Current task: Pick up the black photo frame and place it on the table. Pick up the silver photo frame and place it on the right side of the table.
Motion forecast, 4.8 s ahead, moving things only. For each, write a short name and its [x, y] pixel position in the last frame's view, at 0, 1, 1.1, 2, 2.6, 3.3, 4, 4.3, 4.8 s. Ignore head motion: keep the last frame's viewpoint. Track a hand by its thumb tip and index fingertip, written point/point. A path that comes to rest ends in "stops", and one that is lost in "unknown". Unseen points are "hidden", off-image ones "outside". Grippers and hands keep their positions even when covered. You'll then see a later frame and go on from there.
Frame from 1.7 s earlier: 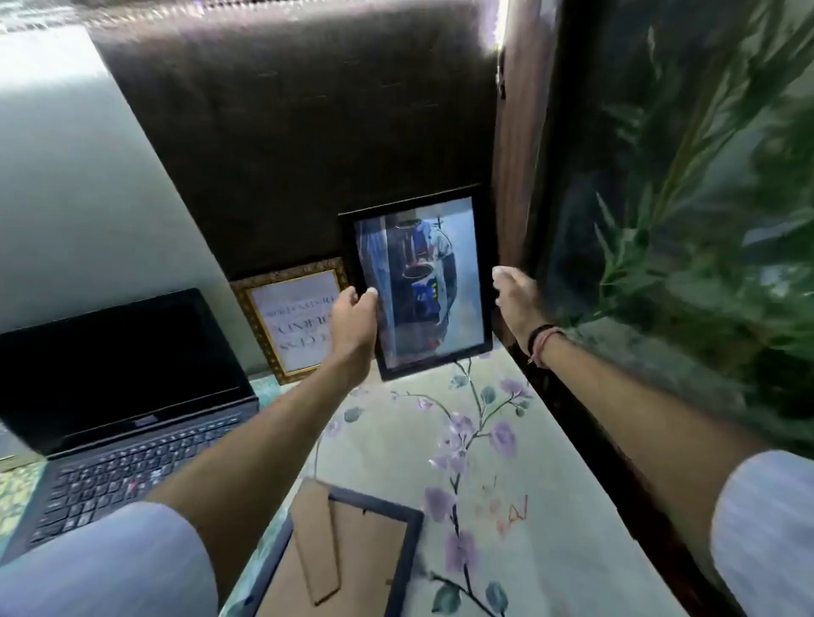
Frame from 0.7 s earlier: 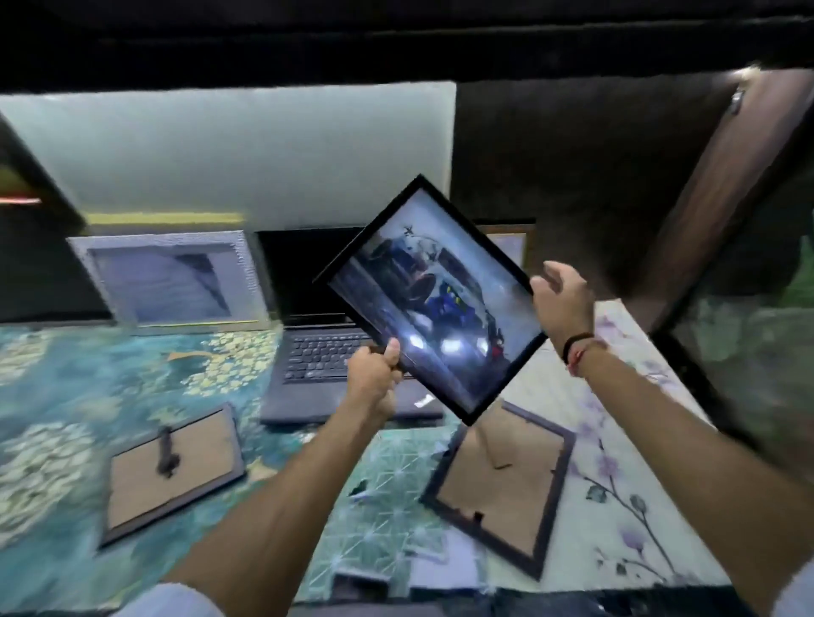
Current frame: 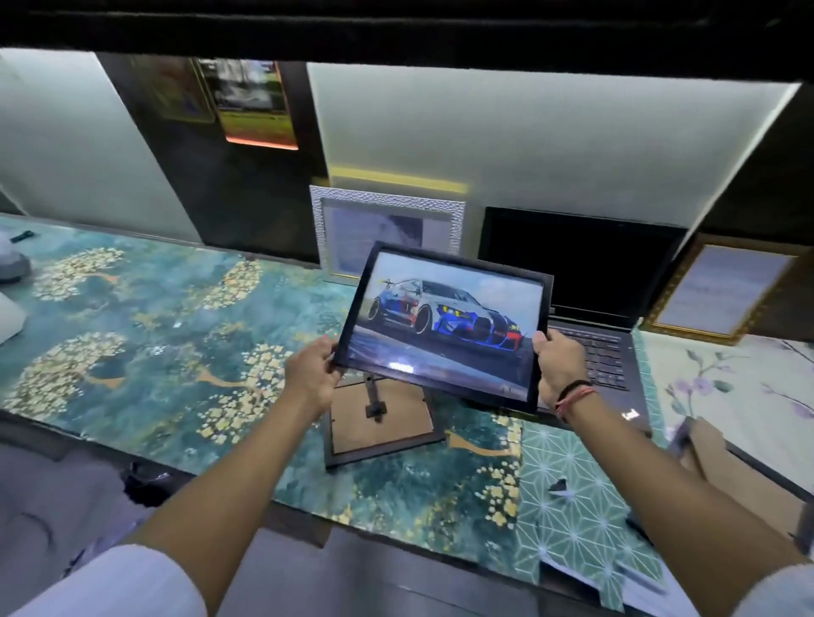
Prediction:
black frame with car picture: [445, 326] [402, 353] [396, 346] stops
silver textured photo frame: [385, 229] [385, 229] [385, 229] [386, 227] [469, 270] outside outside outside outside
left hand: [336, 348]/[340, 341] [308, 338]/[310, 338] [321, 311]/[324, 308] [313, 228]/[309, 210] [425, 315]/[421, 303] [789, 335]/outside outside [792, 308]/[810, 276] [793, 324]/[812, 318]
right hand: [534, 337]/[523, 328] [467, 333]/[469, 340] [454, 305]/[454, 311] [464, 213]/[458, 211] [570, 326]/[560, 324] outside outside outside outside

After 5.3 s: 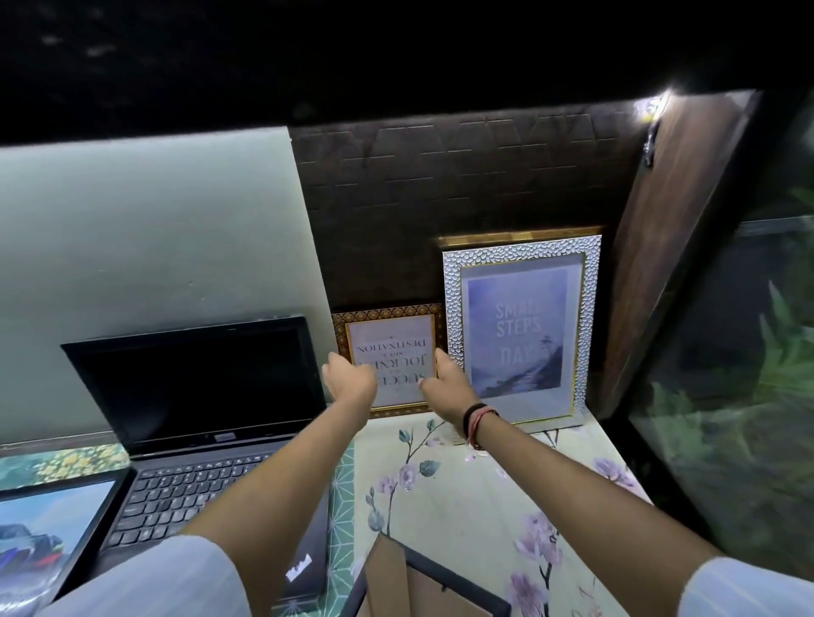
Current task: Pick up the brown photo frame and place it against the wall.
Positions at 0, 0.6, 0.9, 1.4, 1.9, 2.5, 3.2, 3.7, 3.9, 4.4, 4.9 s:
black frame with car picture: [46, 541] [46, 541] [46, 541] [46, 541] [46, 541] [46, 541] [46, 541] [46, 541] [46, 541] [46, 541] [35, 565]
ornate brown-gold "Success" frame: [392, 359] [386, 396] [337, 438] [172, 559] [46, 588] outside outside outside outside stops
left hand: [362, 369]/[346, 360] [347, 398]/[348, 403] [274, 434]/[283, 433] [35, 556]/[38, 564] outside outside outside outside outside outside outside
right hand: [420, 386]/[412, 359] [399, 423]/[407, 414] [386, 454]/[414, 444] [249, 536]/[252, 538] [96, 500]/[135, 520] outside outside outside outside outside [80, 534]/[104, 533]

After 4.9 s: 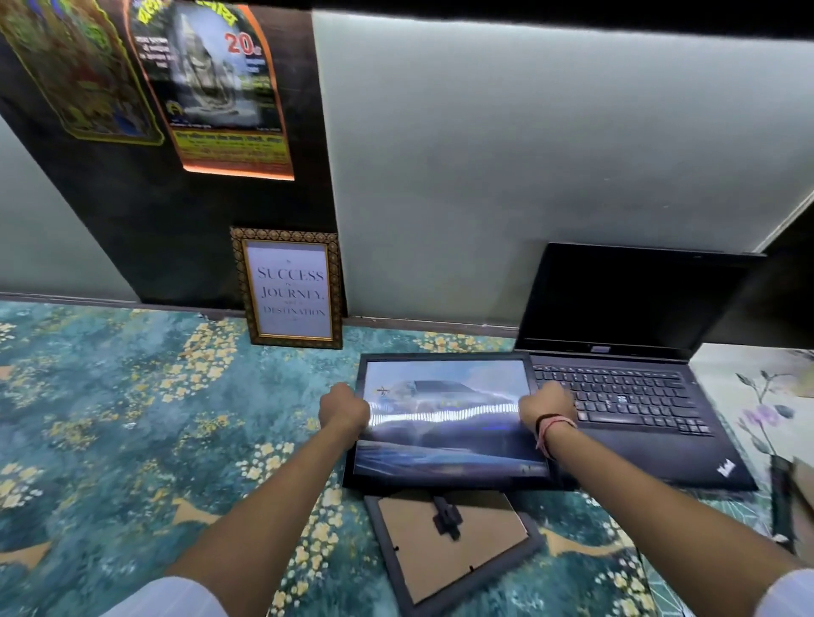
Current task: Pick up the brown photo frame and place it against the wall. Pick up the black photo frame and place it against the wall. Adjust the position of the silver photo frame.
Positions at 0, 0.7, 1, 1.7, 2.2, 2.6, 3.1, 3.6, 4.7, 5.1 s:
black frame with car picture: [449, 420] [421, 303] [427, 298] [437, 295] [435, 294] [434, 294] stops
left hand: [354, 410]/[348, 403] [332, 338]/[332, 299] [340, 337]/[333, 296] [358, 338]/[350, 296] [366, 331]/[358, 293] [373, 333]/[363, 293] [422, 354]/[410, 312] [670, 400]/[647, 365] [791, 338]/[794, 337] [767, 336]/[766, 337]
right hand: [529, 404]/[534, 407] [504, 329]/[492, 305] [503, 314]/[521, 289] [487, 319]/[519, 292] [482, 321]/[517, 293] [486, 324]/[518, 293] [510, 340]/[526, 309] [746, 386]/[734, 372] outside outside

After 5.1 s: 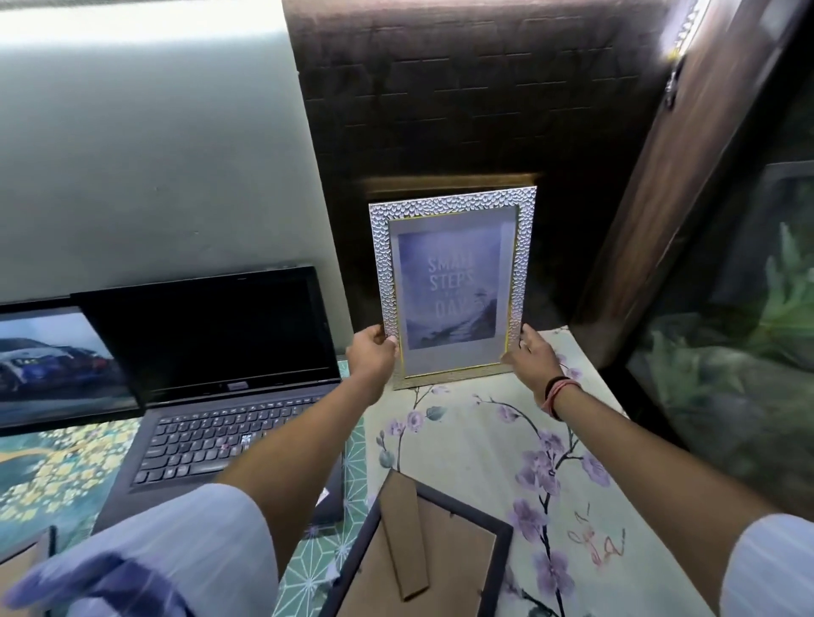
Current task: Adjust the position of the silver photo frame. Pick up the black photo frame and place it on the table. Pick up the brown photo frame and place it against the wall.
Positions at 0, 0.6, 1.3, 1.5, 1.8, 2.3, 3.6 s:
dark "Stay Focused" frame with stand: [422, 557] [411, 609] [425, 599] [437, 556] [448, 503] [456, 484] [293, 539]
grey frame with brown backing and black stand: [23, 560] [23, 560] [23, 560] [23, 560] [23, 560] [23, 560] outside
left hand: [391, 339]/[397, 340] [358, 557]/[352, 546] [346, 565]/[367, 555] [361, 528]/[368, 534] [404, 453]/[416, 478] [385, 440]/[427, 454] outside
right hand: [505, 358]/[502, 336] [481, 552]/[501, 543] [498, 616]/[489, 574] [497, 577]/[490, 563] [511, 535]/[506, 535] [512, 511]/[505, 491] outside

